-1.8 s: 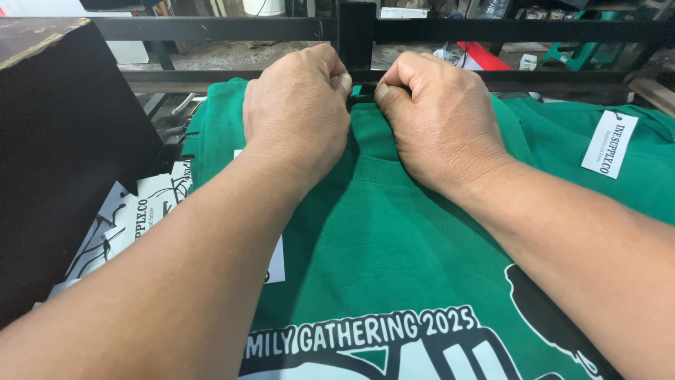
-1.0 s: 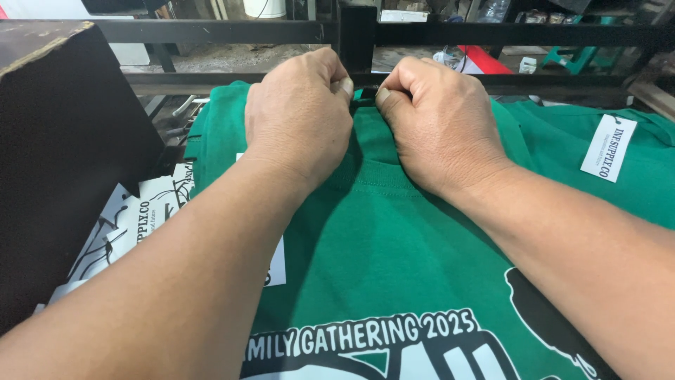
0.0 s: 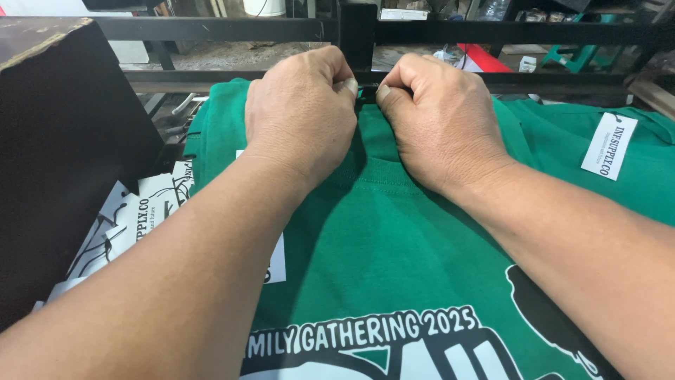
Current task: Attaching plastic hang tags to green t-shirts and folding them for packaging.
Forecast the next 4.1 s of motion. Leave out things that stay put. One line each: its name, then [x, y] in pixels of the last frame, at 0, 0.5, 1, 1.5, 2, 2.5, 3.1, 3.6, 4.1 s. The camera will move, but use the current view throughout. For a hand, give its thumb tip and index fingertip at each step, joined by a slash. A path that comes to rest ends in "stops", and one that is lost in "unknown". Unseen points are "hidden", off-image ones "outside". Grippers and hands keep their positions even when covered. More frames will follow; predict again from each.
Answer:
white hang tag with black string: [275, 254] [275, 255] [275, 257] [275, 257] [270, 252] [268, 245] [266, 245] [259, 232] [265, 240]
left hand: [343, 85]/[347, 100] [343, 85]/[347, 100] [349, 82]/[352, 93] [352, 80]/[351, 93] [353, 78]/[347, 99] [354, 76]/[351, 96] [355, 82]/[349, 99] [342, 64]/[321, 91] [355, 81]/[348, 97]

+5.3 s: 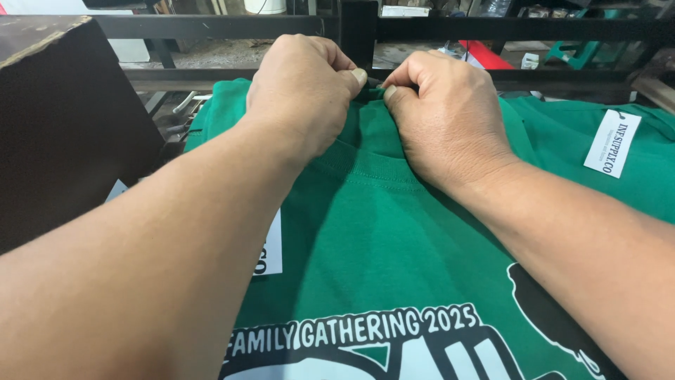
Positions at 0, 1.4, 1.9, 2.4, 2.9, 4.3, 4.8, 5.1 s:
green printed t-shirt: [382, 268] [379, 267] [376, 267] [381, 262] [381, 262] [368, 274] stops
white hang tag with black string: [271, 239] [265, 227] [260, 218] [276, 249] [280, 275] [321, 159] stops
left hand: [358, 79]/[355, 91] [339, 62]/[354, 75] [314, 81]/[324, 90] [353, 50]/[336, 49] [357, 92]/[314, 43] [467, 210]/[438, 197] [474, 211]/[446, 209] [474, 202]/[449, 223]
right hand: [393, 90]/[387, 95] [415, 66]/[419, 80] [444, 61]/[440, 76] [440, 61]/[440, 75] [485, 64]/[471, 79] [390, 98]/[364, 81] [364, 63]/[344, 51] [434, 31]/[405, 27]

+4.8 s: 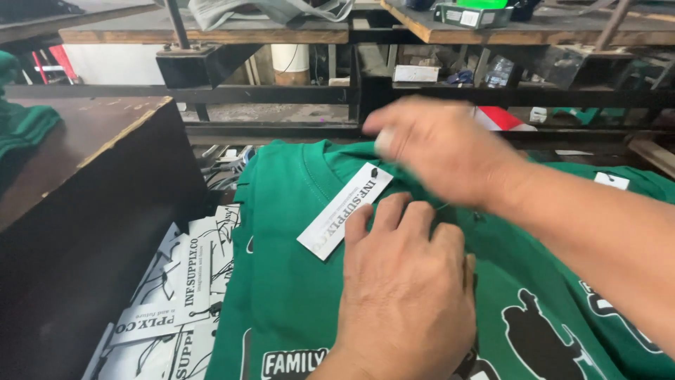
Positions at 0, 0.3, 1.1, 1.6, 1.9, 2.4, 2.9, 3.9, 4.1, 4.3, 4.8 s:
green printed t-shirt: [385, 311] [388, 309] [401, 328] [406, 327] [407, 328] [408, 332] [413, 348] [407, 344] [407, 348] [407, 348] [404, 342]
left hand: [470, 261]/[447, 258] [468, 253]/[449, 270] [523, 339]/[486, 269] [545, 328]/[519, 270] outside/[569, 323] outside [515, 364]/[513, 286] outside outside [538, 373]/outside outside
right hand: [382, 140]/[366, 128] [435, 123]/[414, 114] [514, 300]/[488, 265] [568, 327]/[539, 273] [581, 348]/[569, 298] outside/[613, 315] [635, 272]/[573, 276] [572, 218]/[551, 165] [543, 238]/[505, 207] [538, 230]/[519, 185] [526, 222]/[518, 182]

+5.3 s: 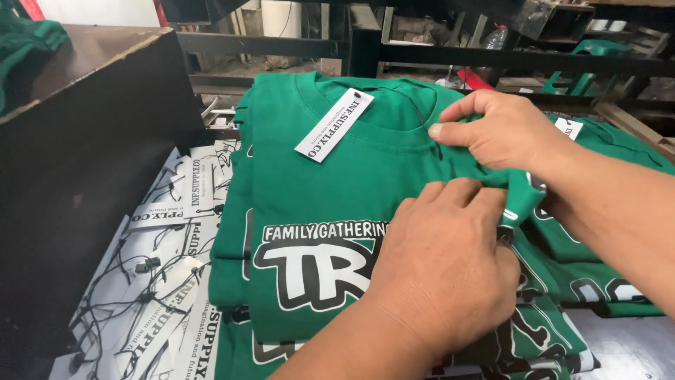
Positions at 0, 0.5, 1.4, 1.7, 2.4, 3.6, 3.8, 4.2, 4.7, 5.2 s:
green printed t-shirt: [374, 213] [378, 214] [550, 191] [606, 204] [605, 212] [544, 193] stops
white hang tag with black string: [334, 125] [334, 125] [504, 122] [573, 130] [553, 147] stops
left hand: [496, 247]/[490, 226] [512, 275]/[507, 210] outside outside [559, 216]/[543, 190] [604, 197]/[563, 178] [499, 173]/[460, 136] [358, 171]/[333, 138] [321, 178]/[306, 150] [311, 201]/[292, 157]
right hand: [432, 132]/[445, 127] [432, 127]/[433, 114] [602, 120]/[582, 93] [658, 148]/[637, 122] [654, 156]/[624, 130] unknown

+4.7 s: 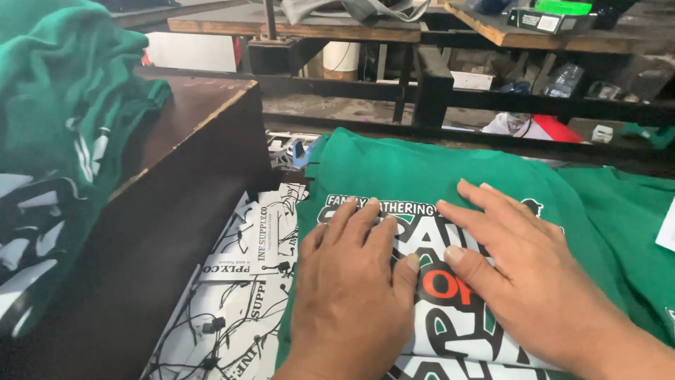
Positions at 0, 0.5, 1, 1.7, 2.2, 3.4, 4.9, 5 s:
green printed t-shirt: [443, 253] [443, 253] [443, 253] [443, 253] [443, 253] [441, 237] [482, 224] [477, 231]
left hand: [409, 261]/[393, 225] [394, 281]/[376, 230] [270, 312]/[252, 257] [257, 308]/[247, 268] [257, 284]/[245, 254] [463, 287]/[450, 286] [437, 313]/[455, 294] [408, 321]/[427, 300]
right hand: [453, 250]/[439, 211] [454, 251]/[440, 212] [455, 251]/[442, 213] [454, 253]/[441, 213] [454, 254]/[442, 216] [517, 311]/[489, 287] [439, 221]/[437, 222] [472, 188]/[464, 198]

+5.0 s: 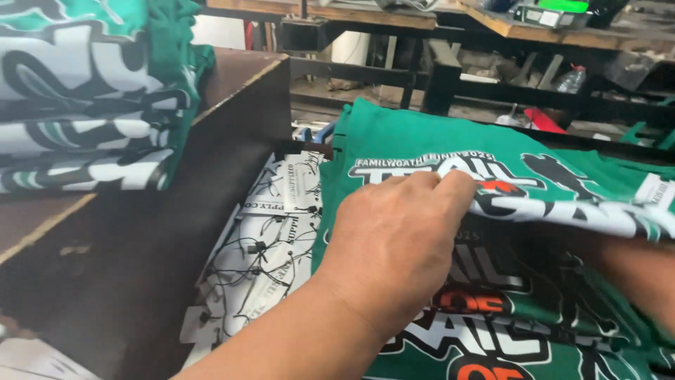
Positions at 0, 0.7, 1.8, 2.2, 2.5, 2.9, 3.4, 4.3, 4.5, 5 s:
green printed t-shirt: [485, 174] [470, 189] [483, 238] stops
white hang tag with black string: [298, 185] [298, 185] [298, 185] [298, 185] [298, 185] [294, 182] [287, 177] [320, 101] [380, 95] [391, 95]
left hand: [431, 222]/[447, 206] [411, 252]/[441, 211] [466, 213]/[425, 179] [464, 213]/[422, 178] [446, 217]/[417, 185] [321, 181]/[297, 164] [306, 186]/[266, 194] [339, 124]/[346, 141] [396, 116]/[409, 125] [400, 112]/[415, 122]
right hand: [481, 146]/[473, 160] [526, 129]/[506, 100] [497, 178]/[500, 146] [495, 180]/[497, 148] [496, 180]/[499, 148] [497, 179]/[500, 148] [498, 178]/[499, 148] [495, 182]/[482, 150] [459, 201]/[433, 147] [501, 163]/[505, 172]

